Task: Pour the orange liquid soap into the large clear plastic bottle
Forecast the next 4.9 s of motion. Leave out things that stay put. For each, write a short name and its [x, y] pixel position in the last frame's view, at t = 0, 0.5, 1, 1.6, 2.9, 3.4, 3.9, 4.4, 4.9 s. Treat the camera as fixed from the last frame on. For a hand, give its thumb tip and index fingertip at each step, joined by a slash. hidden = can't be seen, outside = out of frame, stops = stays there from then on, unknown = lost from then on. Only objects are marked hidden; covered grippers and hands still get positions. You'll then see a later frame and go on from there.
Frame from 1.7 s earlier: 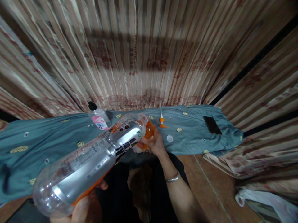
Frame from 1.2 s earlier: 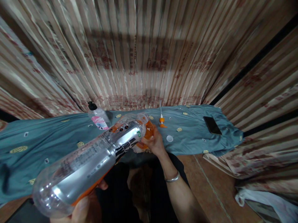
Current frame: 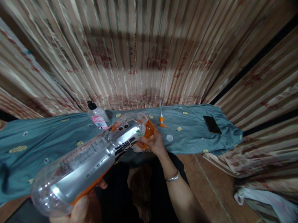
left hand: [94, 182]/[68, 167] [94, 181]/[65, 165] [94, 182]/[66, 167] [93, 183]/[63, 165] [92, 185]/[62, 167] [92, 182]/[60, 163] [93, 182]/[62, 165] [92, 183]/[60, 165] [94, 184]/[53, 169]

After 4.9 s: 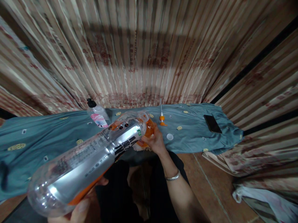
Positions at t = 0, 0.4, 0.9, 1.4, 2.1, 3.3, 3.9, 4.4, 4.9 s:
left hand: [94, 183]/[52, 168] [93, 183]/[47, 175] [94, 182]/[45, 175] [93, 182]/[43, 175] [94, 181]/[46, 172] [95, 181]/[55, 168] [94, 181]/[52, 168] [94, 182]/[55, 169] [94, 181]/[56, 167]

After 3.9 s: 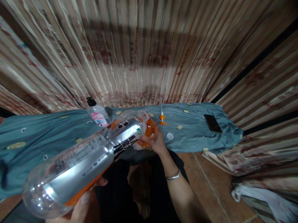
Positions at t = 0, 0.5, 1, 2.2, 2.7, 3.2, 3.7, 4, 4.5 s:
left hand: [94, 180]/[51, 167] [94, 181]/[54, 168] [94, 180]/[55, 166] [94, 182]/[56, 167] [94, 181]/[53, 166] [94, 181]/[56, 165] [94, 179]/[55, 165] [94, 179]/[56, 164] [91, 183]/[58, 164]

